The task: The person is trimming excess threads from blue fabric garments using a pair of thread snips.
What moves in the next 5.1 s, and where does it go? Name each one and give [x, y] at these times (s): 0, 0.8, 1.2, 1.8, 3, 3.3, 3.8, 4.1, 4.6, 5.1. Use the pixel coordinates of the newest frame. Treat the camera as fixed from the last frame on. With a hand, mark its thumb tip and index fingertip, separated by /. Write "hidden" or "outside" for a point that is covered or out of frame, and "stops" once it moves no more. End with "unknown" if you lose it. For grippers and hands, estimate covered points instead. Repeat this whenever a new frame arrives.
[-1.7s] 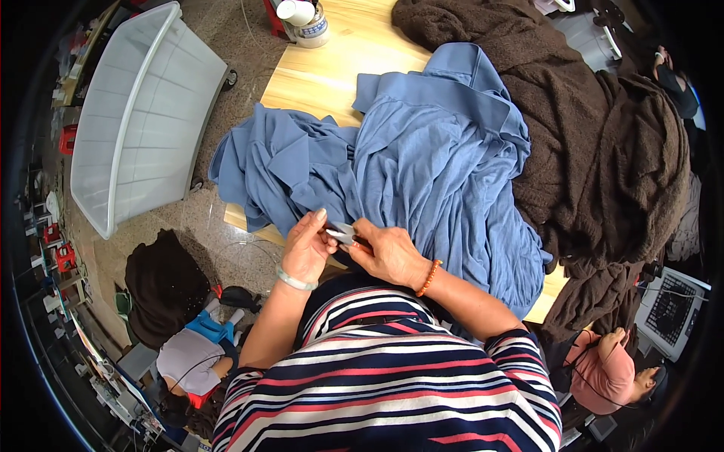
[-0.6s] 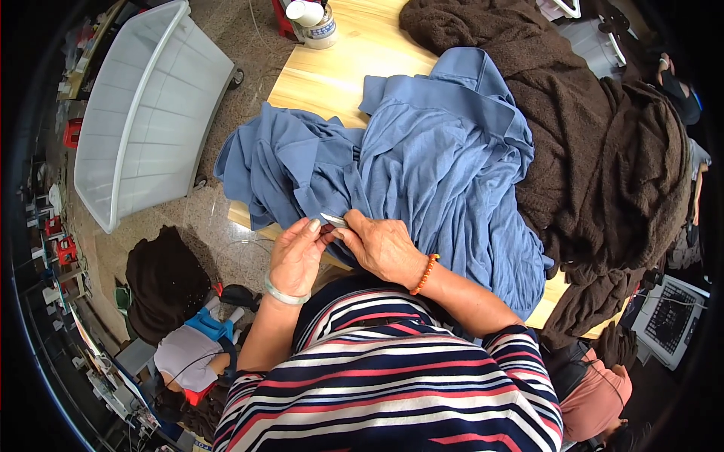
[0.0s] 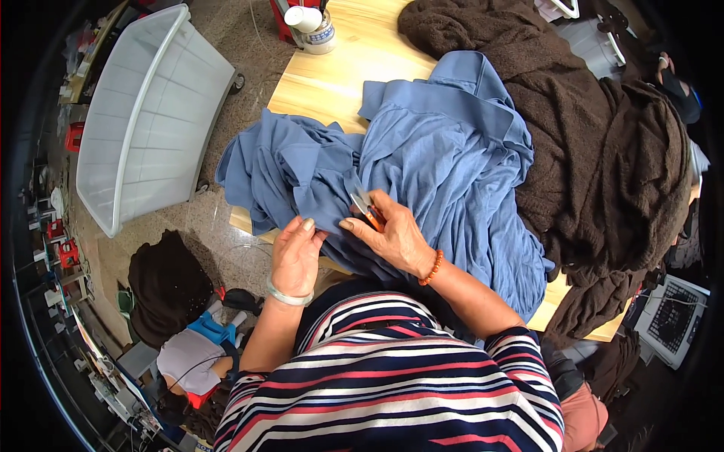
thread snips with orange handles: [366, 209] [436, 173] [465, 158] [396, 156] [345, 199] [347, 218] [346, 239] [363, 209] [346, 224] [349, 222]
blue polo shirt: [337, 207] [399, 159] [424, 181] [438, 178] stops
blue polo shirt: hidden [293, 169] [293, 169] [335, 196] [324, 201] [318, 205] [321, 210] [323, 207] [324, 200] [323, 192]
left hand: [310, 221]/[317, 214] [471, 235]/[468, 228] [326, 196]/[310, 175] [305, 153]/[300, 152] [270, 209]/[271, 196] [265, 225]/[262, 209] [328, 221]/[336, 223] [319, 225]/[324, 224] [325, 227]/[330, 226] [327, 226]/[335, 224]
right hand: [349, 222]/[366, 213] [377, 201]/[378, 196] [466, 161]/[467, 152] [389, 163]/[384, 163] [342, 215]/[342, 200] [355, 220]/[349, 206] [359, 236]/[348, 226] [360, 225]/[365, 201] [350, 236]/[362, 228] [351, 232]/[364, 226]

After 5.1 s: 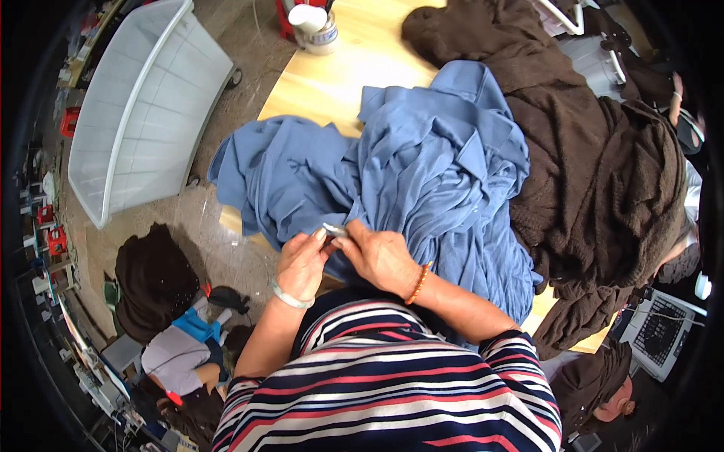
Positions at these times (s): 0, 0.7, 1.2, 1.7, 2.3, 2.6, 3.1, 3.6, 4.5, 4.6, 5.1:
thread snips with orange handles: [338, 232] [336, 208] [319, 231] [348, 212] [323, 225] [331, 224] [335, 219] [316, 227] [341, 211] [361, 207] [479, 190]
blue polo shirt: [315, 201] [294, 188] [290, 190] [304, 207] [303, 209] [297, 212] [304, 207] [302, 208] [364, 184] [368, 208] [379, 202]
left hand: [317, 235]/[325, 233] [307, 220]/[316, 215] [301, 215]/[307, 211] [286, 233]/[287, 230] [297, 236]/[302, 224] [272, 234]/[277, 221] [288, 236]/[278, 220] [278, 224]/[287, 215] [496, 250]/[502, 240] [510, 278]/[519, 265] [383, 224]/[372, 192]
right hand: [340, 242]/[353, 236] [328, 224]/[341, 208] [327, 242]/[328, 224] [342, 232]/[356, 210] [324, 237]/[339, 233] [329, 237]/[346, 230] [333, 232]/[348, 227] [315, 241]/[328, 229] [351, 218]/[353, 215] [422, 159]/[428, 163] [469, 192]/[468, 190]

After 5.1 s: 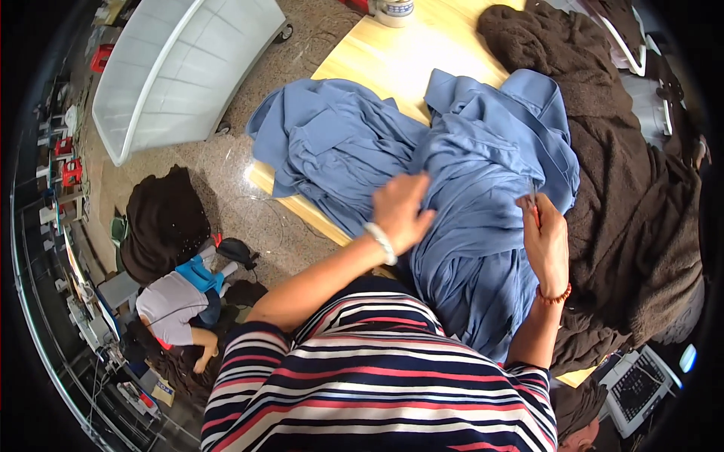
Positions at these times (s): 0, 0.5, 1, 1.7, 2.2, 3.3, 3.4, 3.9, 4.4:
thread snips with orange handles: [534, 203] [452, 134] [413, 163] [418, 173] [431, 177] [350, 159] [357, 157] [375, 178] [357, 170]
blue polo shirt: [345, 153] [345, 153] [319, 162] [350, 163] [360, 166] [353, 176] [352, 173] [356, 153] [360, 140]
left hand: [428, 212]/[423, 175] [323, 139]/[313, 124] [213, 164]/[212, 166] [314, 152]/[311, 143] [328, 146]/[336, 172] [298, 171]/[310, 166] [301, 170]/[314, 167] [300, 164]/[313, 161] [307, 165]/[324, 158]
right hand: [524, 203]/[523, 201] [442, 144]/[434, 147] [408, 166]/[409, 160] [418, 177]/[419, 172] [436, 180]/[443, 177] [352, 173]/[348, 150] [361, 172]/[360, 154] [370, 196]/[381, 174] [358, 185]/[375, 172]

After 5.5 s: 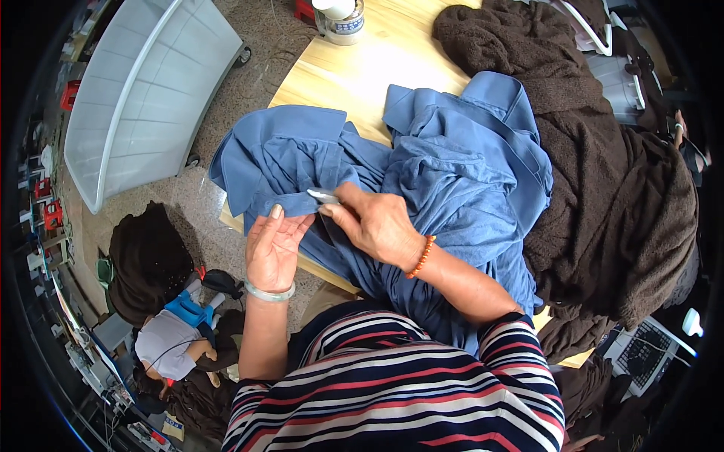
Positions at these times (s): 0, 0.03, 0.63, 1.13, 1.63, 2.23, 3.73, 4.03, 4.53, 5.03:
thread snips with orange handles: [326, 198] [331, 193] [329, 204] [307, 217] [308, 214] [312, 210] [293, 210] [289, 209] [307, 243] [501, 136]
blue polo shirt: [317, 181] [316, 181] [308, 185] [308, 187] [311, 184] [307, 184] [298, 184] [300, 182] [361, 147] [419, 224]
left hand: [274, 210]/[286, 203] [273, 210]/[285, 203] [286, 213]/[299, 208] [299, 220]/[306, 217] [301, 220]/[307, 217] [301, 219]/[307, 212] [262, 218]/[258, 208] [267, 219]/[261, 207] [450, 187]/[450, 170] [307, 198]/[289, 184]
right hand: [328, 213]/[346, 202] [330, 210]/[348, 198] [329, 221]/[345, 203] [311, 233]/[332, 220] [311, 229]/[331, 219] [316, 229]/[333, 216] [298, 228]/[304, 207] [295, 227]/[304, 209] [308, 250]/[295, 216] [489, 135]/[492, 124]

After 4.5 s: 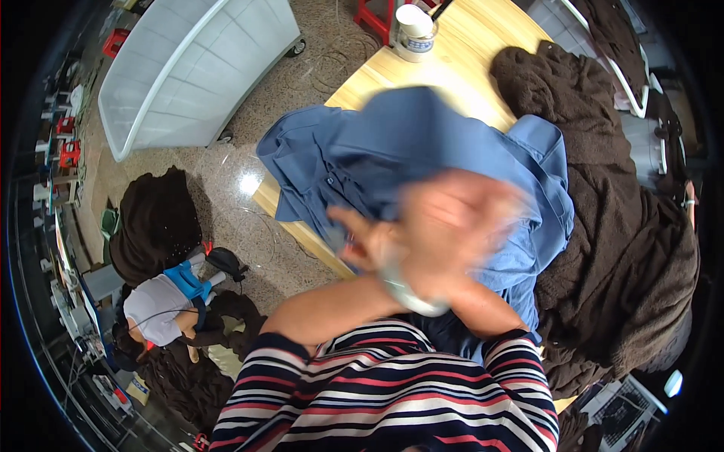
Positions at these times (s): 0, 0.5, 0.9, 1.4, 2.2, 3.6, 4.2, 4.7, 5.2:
thread snips with orange handles: [343, 238] [534, 176] [441, 185] [353, 224] [350, 245] [363, 239] stops
blue polo shirt: [436, 158] [485, 221] stops
blue polo shirt: [317, 181] [317, 181] [355, 194] [350, 195] [343, 204] [364, 202] stops
left hand: [499, 211]/[500, 196] [346, 196]/[332, 179] [326, 187]/[316, 189] [283, 209]/[288, 205] [342, 234]/[344, 234] [331, 236]/[335, 233] [330, 234]/[334, 231] stops
right hand: [342, 245]/[337, 210] [524, 174]/[528, 164] [438, 191]/[435, 169] [349, 229]/[348, 213] [364, 246]/[363, 238] [364, 254]/[374, 247] stops

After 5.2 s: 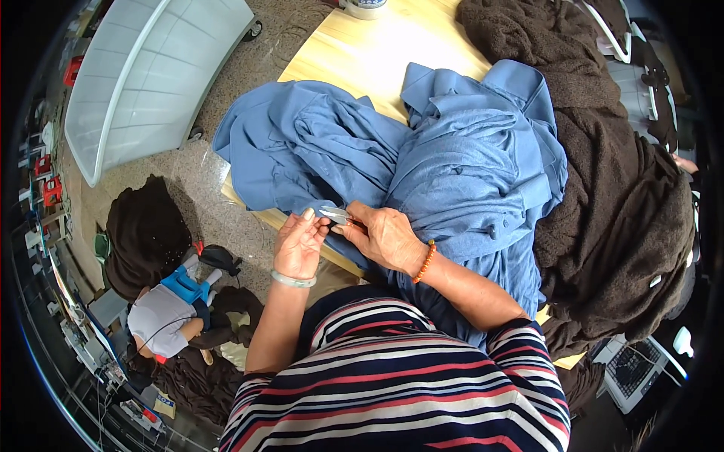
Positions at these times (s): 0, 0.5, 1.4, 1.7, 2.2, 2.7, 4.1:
thread snips with orange handles: [339, 216] [339, 215] [346, 208] [329, 207] [322, 209] [326, 207] [326, 203]
right hand: [343, 229]/[356, 220] [343, 227]/[355, 219] [345, 223]/[359, 214] [332, 223]/[347, 210] [325, 222]/[338, 216] [326, 220]/[341, 215] [325, 213]/[340, 215]

